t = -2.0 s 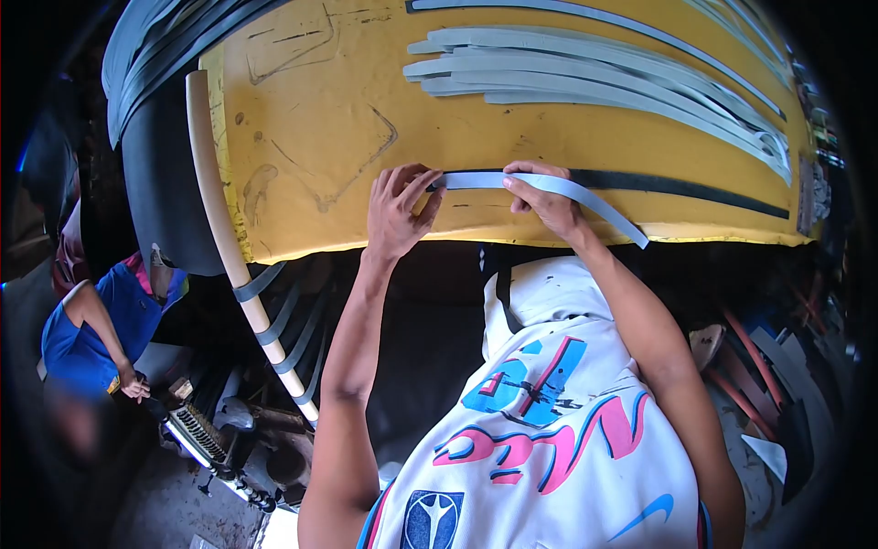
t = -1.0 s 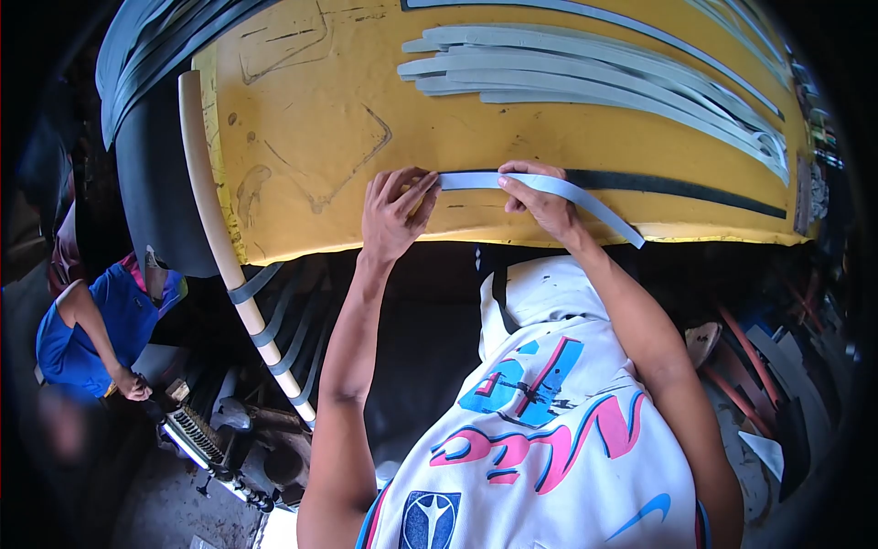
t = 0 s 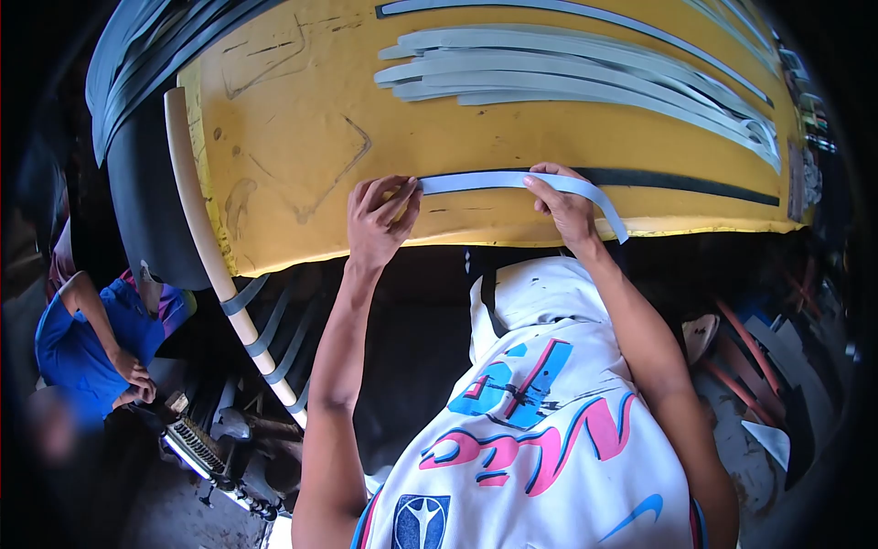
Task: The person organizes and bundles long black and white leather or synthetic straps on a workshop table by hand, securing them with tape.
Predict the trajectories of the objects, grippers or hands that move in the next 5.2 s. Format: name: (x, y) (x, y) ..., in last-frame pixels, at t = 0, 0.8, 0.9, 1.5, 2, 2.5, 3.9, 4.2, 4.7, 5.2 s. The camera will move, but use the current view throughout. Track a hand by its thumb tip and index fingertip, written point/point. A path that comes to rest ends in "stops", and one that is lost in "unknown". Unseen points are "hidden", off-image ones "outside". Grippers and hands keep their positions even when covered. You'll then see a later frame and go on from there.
long white strap: (573, 184) (582, 185) (583, 185) (584, 185) (584, 185) (583, 186) (613, 191) (627, 184) (619, 181) (619, 180)
left hand: (414, 195)/(415, 183) (416, 194)/(418, 183) (415, 194)/(417, 183) (416, 198)/(430, 180) (415, 197)/(430, 179) (490, 219)/(486, 181) (523, 203)/(500, 157) (521, 203)/(499, 156) (527, 186)/(529, 166) (528, 182)/(532, 168)
right hand: (529, 180)/(531, 174) (526, 179)/(529, 177) (526, 178)/(529, 177) (523, 177)/(528, 175) (519, 175)/(527, 177) (518, 174)/(526, 178) (682, 203)/(679, 185) (696, 202)/(697, 182) (674, 206)/(680, 194) (671, 204)/(675, 193)

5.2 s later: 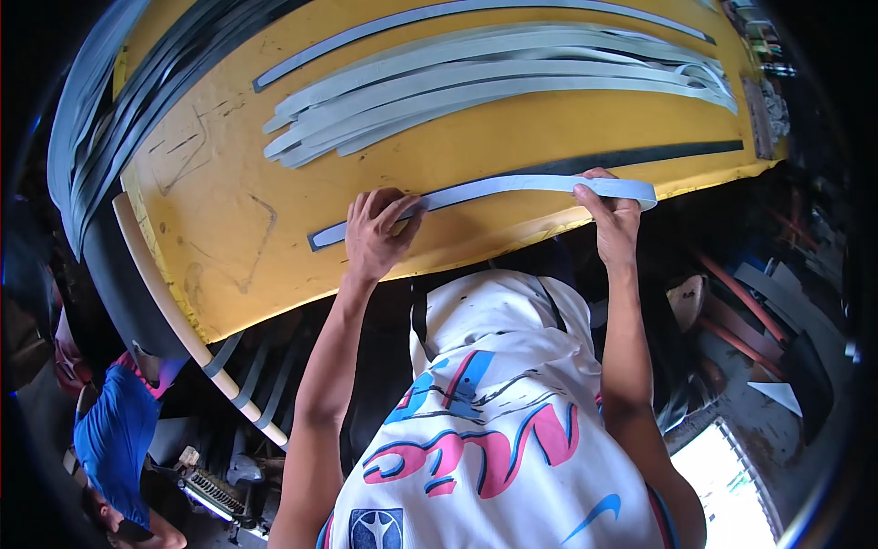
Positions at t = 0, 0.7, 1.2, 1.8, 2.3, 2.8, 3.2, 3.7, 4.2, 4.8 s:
long white strap: (510, 183) (519, 178) (524, 175) (526, 174) (532, 173) (535, 174) (535, 173) (535, 174) (529, 177) (540, 174)
left hand: (418, 212)/(416, 198) (471, 197)/(468, 182) (468, 197)/(468, 183) (468, 199)/(469, 182) (471, 198)/(470, 183) (472, 197)/(470, 182) (473, 197)/(471, 183) (471, 198)/(474, 176) (561, 217)/(557, 170) (367, 251)/(325, 227)
right hand: (579, 190)/(584, 176) (572, 182)/(576, 169) (571, 173)/(574, 164) (567, 172)/(572, 162) stops

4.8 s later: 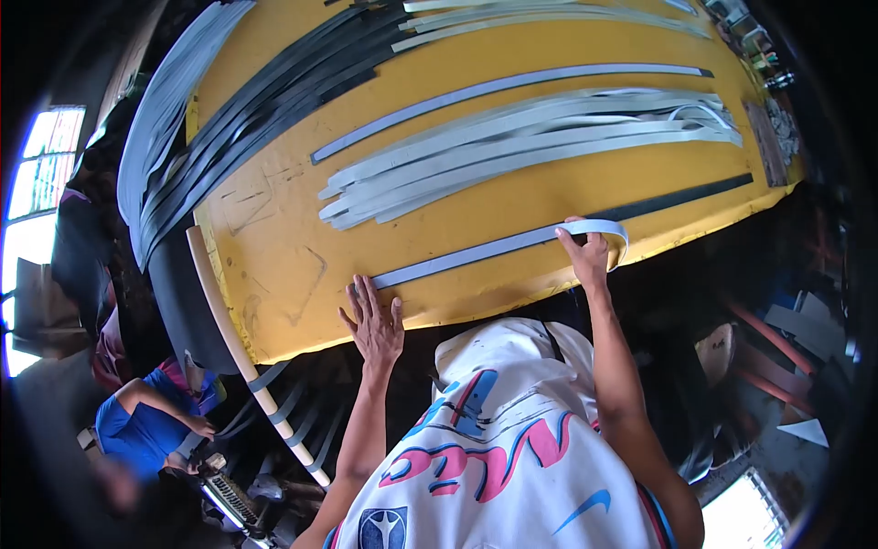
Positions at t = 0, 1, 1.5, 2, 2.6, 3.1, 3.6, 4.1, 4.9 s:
long white strap: (538, 236) (579, 225) (576, 228) (597, 222) (596, 221) (593, 222) (596, 220) (604, 218) (608, 217)
left hand: (396, 300)/(365, 278) (561, 263)/(543, 226) (559, 264)/(541, 227) (549, 254)/(541, 226) (570, 240)/(568, 224) (567, 239)/(570, 224) (598, 236)/(598, 216) (607, 227)/(607, 212) (619, 224)/(617, 209)
right hand: (560, 229)/(570, 221) (583, 234)/(580, 217) (699, 210)/(693, 193) (715, 206)/(711, 189) (700, 216)/(698, 205) (696, 212)/(695, 203) (694, 209)/(692, 200) (690, 209)/(690, 199) (686, 204)/(685, 196)

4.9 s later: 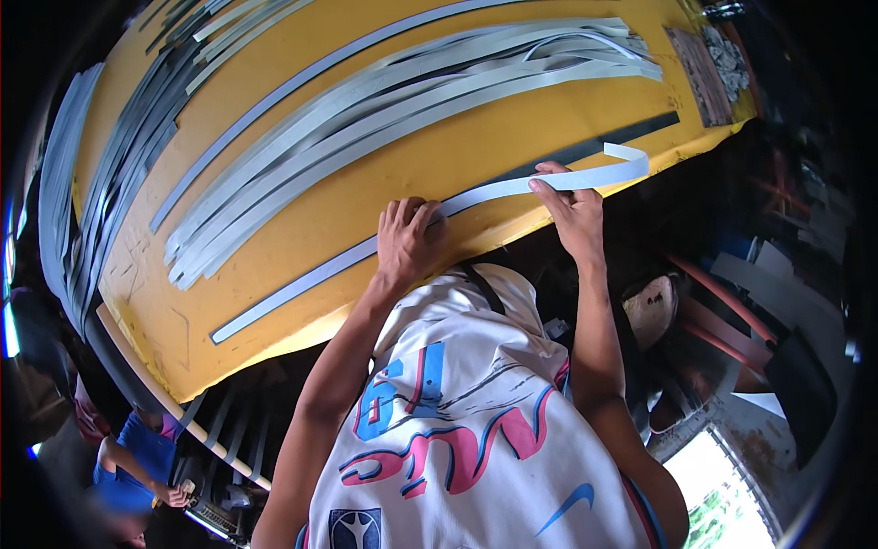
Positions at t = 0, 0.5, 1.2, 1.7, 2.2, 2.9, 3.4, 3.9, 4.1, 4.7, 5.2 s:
long white strap: (414, 224) (428, 218) (437, 213) (441, 210) (443, 211) (447, 208) (435, 217) (414, 228) (421, 223) (485, 200) (523, 188)
left hand: (442, 223)/(436, 206) (469, 208)/(462, 195) (469, 207)/(465, 195) (470, 207)/(466, 193) (470, 208)/(467, 194) (479, 209)/(476, 183) (503, 240)/(498, 189) (319, 327)/(285, 298) (306, 325)/(272, 302) (531, 222)/(527, 171) (534, 219)/(522, 169)
right hand: (536, 184)/(540, 169) (540, 175)/(543, 168) (537, 169)/(542, 163) (536, 168)/(541, 164) (535, 170)/(542, 163) (533, 169)/(543, 165) (530, 172)/(544, 162) (529, 169)/(542, 163) (528, 171)/(540, 165) (530, 176)/(531, 171) (674, 131)/(656, 123)

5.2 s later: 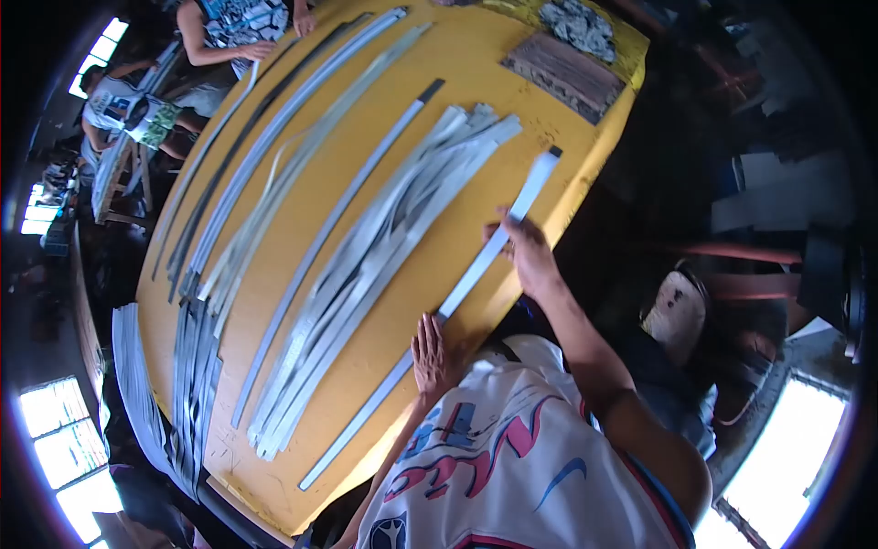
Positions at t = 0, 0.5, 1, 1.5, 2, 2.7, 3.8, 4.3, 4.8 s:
long white strap: (418, 349) (420, 338) (421, 328) (423, 329) stops
left hand: (464, 346)/(433, 318) (443, 315)/(430, 299) (454, 309)/(441, 297) stops
right hand: (508, 216)/(497, 217) (512, 217)/(508, 212) (518, 214)/(517, 209) stops

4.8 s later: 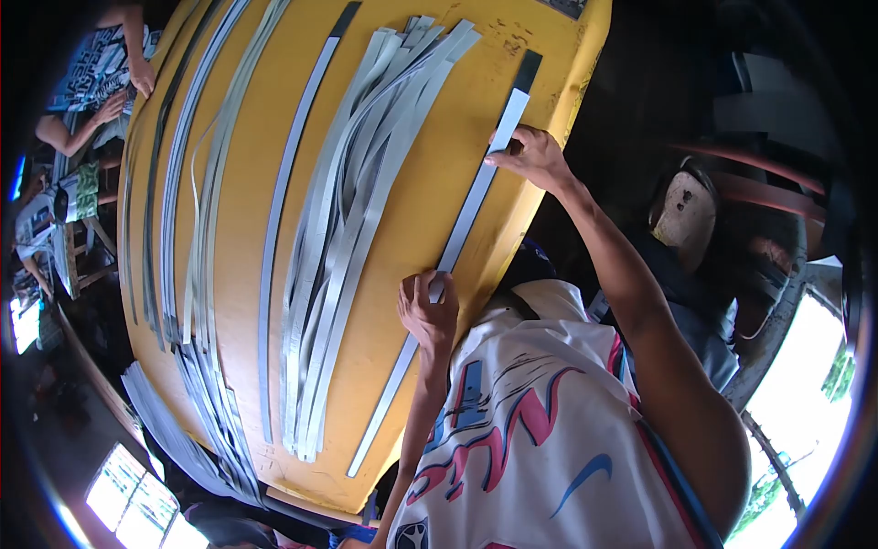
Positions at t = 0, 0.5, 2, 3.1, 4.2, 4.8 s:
long white strap: (423, 318) (431, 302) (463, 244) (467, 225) (472, 210) (472, 203)
left hand: (445, 277)/(434, 275) (503, 221)/(485, 181) (520, 189)/(482, 148) unknown
right hand: (490, 161)/(495, 143) (491, 161)/(500, 144) (503, 131)/(515, 131) (518, 99)/(524, 94) (518, 98)/(525, 91) (530, 89)/(525, 85)

